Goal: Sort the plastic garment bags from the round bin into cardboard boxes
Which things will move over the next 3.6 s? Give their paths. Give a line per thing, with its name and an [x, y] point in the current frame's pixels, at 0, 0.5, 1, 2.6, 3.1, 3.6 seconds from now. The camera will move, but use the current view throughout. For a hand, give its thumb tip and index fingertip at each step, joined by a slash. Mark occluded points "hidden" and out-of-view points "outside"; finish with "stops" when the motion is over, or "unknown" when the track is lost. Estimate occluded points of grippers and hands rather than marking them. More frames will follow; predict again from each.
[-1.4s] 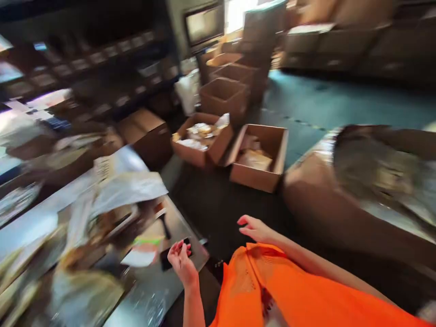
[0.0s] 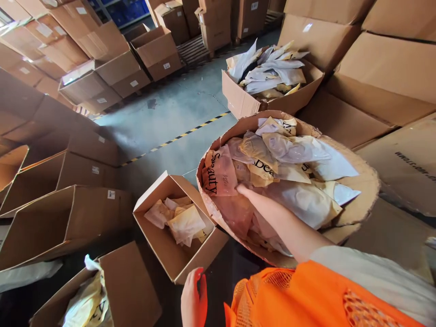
white and yellow garment bag: [221, 182] [260, 200] [245, 182] outside stops
translucent white garment bag: hidden hidden hidden [233, 205] [233, 206] [263, 210]
right hand: [226, 178]/[228, 180] [266, 196]/[265, 205] [406, 269]/[390, 239] [253, 188]/[252, 180] [238, 208]/[245, 216] [348, 226]/[301, 222]

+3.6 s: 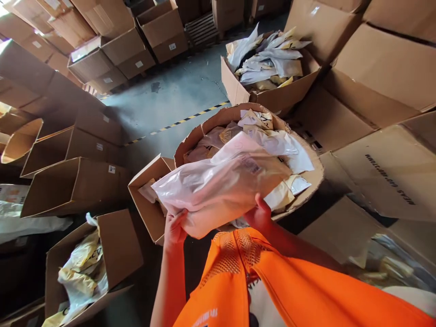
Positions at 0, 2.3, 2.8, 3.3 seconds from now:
translucent white garment bag: [218, 186] [205, 220] [222, 195] [198, 204]
yellow garment bag with black lettering: hidden [257, 180] [253, 181] [253, 163]
left hand: [187, 209]/[181, 201] [203, 219]/[191, 213] [219, 205]/[214, 202] [185, 213]/[186, 207]
right hand: [250, 193]/[229, 192] [274, 175]/[267, 178] [249, 192]/[248, 175] [278, 179]/[250, 179]

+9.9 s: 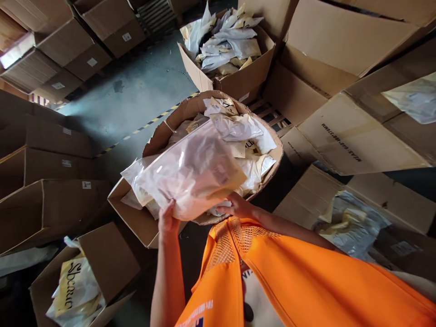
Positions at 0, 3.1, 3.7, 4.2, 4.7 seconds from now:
clear zip garment bag: [191, 173] [146, 191] stops
white garment bag with barcode label: hidden hidden [148, 185] [186, 173] [222, 167]
right hand: [216, 211]/[215, 202] [213, 179]/[214, 176] [199, 192]/[192, 174] [248, 205]/[241, 179] [257, 226]/[252, 204]

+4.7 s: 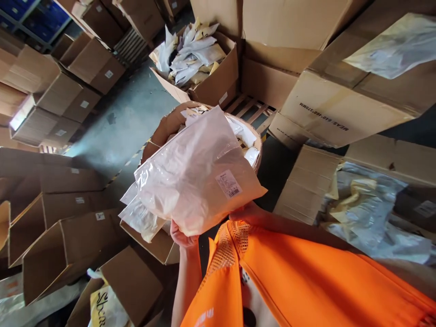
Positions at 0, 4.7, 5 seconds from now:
white garment bag with barcode label: [198, 173] [335, 41] [335, 41]
left hand: [170, 215]/[185, 209] [181, 229]/[183, 226] [194, 240]/[198, 238]

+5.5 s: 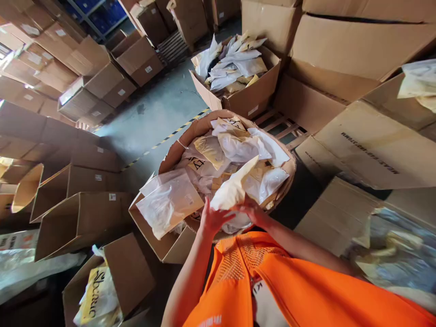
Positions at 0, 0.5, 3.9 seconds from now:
white and cream garment bag with label: [234, 186] [243, 192] hidden
left hand: [213, 197]/[222, 199] [209, 214]/[200, 194] [239, 218]/[239, 207]
right hand: [236, 208]/[233, 201] [297, 199]/[278, 197] [263, 146]/[256, 162]

